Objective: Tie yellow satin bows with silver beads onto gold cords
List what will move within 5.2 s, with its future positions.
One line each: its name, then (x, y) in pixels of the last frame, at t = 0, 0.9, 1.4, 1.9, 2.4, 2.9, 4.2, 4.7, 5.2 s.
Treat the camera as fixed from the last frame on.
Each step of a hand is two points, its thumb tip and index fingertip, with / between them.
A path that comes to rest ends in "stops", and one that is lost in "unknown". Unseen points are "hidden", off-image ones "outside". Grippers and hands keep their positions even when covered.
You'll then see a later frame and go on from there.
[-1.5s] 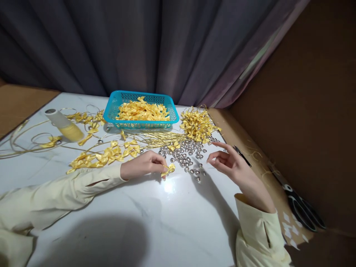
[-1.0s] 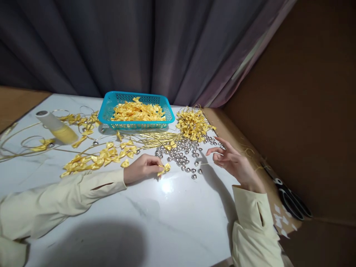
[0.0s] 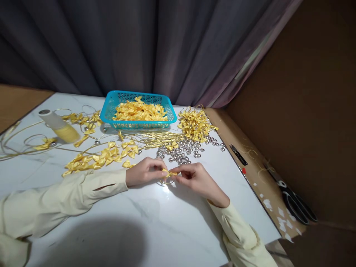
right hand: (173, 176)/(168, 175) (172, 173)/(168, 175) (173, 172)/(171, 174) (173, 172)/(170, 173) (173, 173)/(171, 173) (171, 173)/(171, 174) (170, 173)/(170, 175) (170, 174)/(170, 175) (174, 169)/(173, 172)

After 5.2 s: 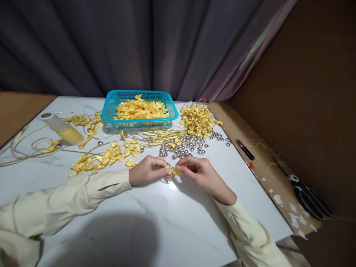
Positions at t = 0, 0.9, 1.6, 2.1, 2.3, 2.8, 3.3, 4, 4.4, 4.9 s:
yellow satin bow with gold cord loop and silver bead: (172, 171) (171, 169) (171, 171) (168, 165) (168, 162) (169, 159) stops
left hand: (172, 170)/(171, 178) (170, 169)/(168, 177) (168, 171)/(165, 178) (167, 164)/(165, 172) (166, 160)/(165, 168) (168, 158)/(169, 166) stops
right hand: (177, 167)/(176, 170) (177, 174)/(179, 163) (188, 173)/(183, 177) (199, 157)/(196, 153) (203, 157)/(203, 154) (190, 156)/(191, 153) (178, 160)/(178, 163) (180, 167)/(172, 167) (176, 169)/(171, 175) (177, 169)/(172, 177)

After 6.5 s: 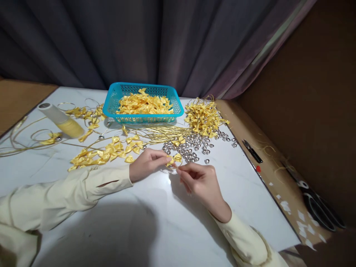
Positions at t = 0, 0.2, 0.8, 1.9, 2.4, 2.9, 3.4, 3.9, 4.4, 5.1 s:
left hand: (172, 158)/(175, 166) (172, 158)/(174, 166) (171, 154)/(174, 162) (175, 159)/(173, 168) (175, 159)/(174, 169) (171, 159)/(169, 167) (171, 160)/(169, 167) (173, 158)/(171, 169) (173, 159)/(171, 171) (173, 161)/(170, 172)
right hand: (179, 169)/(179, 180) (177, 167)/(179, 177) (179, 166)/(177, 172) (182, 171)/(177, 177) (181, 169)/(177, 173) (179, 171)/(180, 167) (175, 171)/(178, 170) (175, 171)/(174, 172) (177, 172)/(176, 176) (179, 174)/(178, 181)

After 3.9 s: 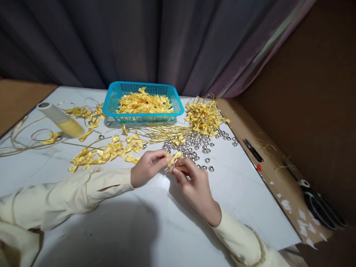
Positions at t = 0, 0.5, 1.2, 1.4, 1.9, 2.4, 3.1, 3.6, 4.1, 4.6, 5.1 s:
yellow satin bow with gold cord loop and silver bead: (174, 159) (175, 159) (175, 160) (175, 160) (175, 160) (174, 159) (176, 164) (177, 177) stops
left hand: (173, 157)/(171, 168) (173, 158)/(172, 169) (173, 160)/(170, 171) (173, 160)/(171, 171) (174, 158)/(172, 170) (172, 160)/(170, 168) (172, 166)/(172, 172) (174, 174)/(171, 181) (177, 177)/(170, 187) (176, 179)/(169, 189) (176, 178)/(172, 187)
right hand: (175, 170)/(175, 170) (177, 171)/(176, 175) (179, 172)/(178, 180) (180, 172)/(178, 181) (178, 172)/(178, 181) (175, 169)/(175, 173) (182, 164)/(183, 155) (168, 172)/(169, 156) (189, 138)/(200, 130) (248, 116)/(265, 109) (182, 184)/(184, 178)

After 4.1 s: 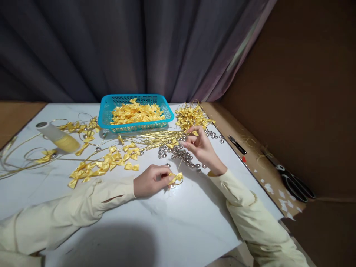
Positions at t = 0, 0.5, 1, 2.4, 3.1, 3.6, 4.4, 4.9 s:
yellow satin bow with gold cord loop and silver bead: (176, 178) (176, 179) (176, 177) (175, 172) (173, 162) (174, 163) (174, 163) (174, 166)
left hand: (175, 176)/(170, 187) (174, 178)/(169, 188) (174, 177)/(172, 186) (172, 172)/(168, 181) (171, 163)/(172, 173) (172, 166)/(173, 174) (172, 166)/(173, 172) (174, 169)/(172, 177)
right hand: (182, 141)/(190, 133) (226, 118)/(238, 111) (180, 181)/(181, 177) (213, 131)/(201, 136) (218, 136)/(214, 145) (173, 169)/(177, 184) (181, 164)/(183, 164) (176, 173)/(182, 177)

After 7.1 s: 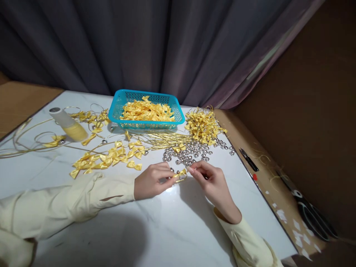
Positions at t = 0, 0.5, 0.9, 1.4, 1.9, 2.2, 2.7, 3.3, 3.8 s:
yellow satin bow with gold cord loop and silver bead: (181, 174) (176, 166) (177, 169) (180, 169) (181, 169) (181, 167) (177, 164) (177, 169) (177, 191)
left hand: (179, 177)/(176, 184) (176, 169)/(173, 178) (177, 171)/(174, 182) (179, 172)/(178, 181) (180, 173)/(179, 180) (182, 171)/(178, 179) (180, 167)/(177, 174) (180, 170)/(177, 179) (183, 190)/(182, 198)
right hand: (188, 168)/(191, 174) (178, 180)/(180, 183) (175, 179)/(175, 183) (176, 178)/(173, 188) (177, 178)/(172, 187) (176, 177)/(171, 186) (175, 178)/(177, 184) (178, 173)/(185, 178) (179, 180)/(184, 163)

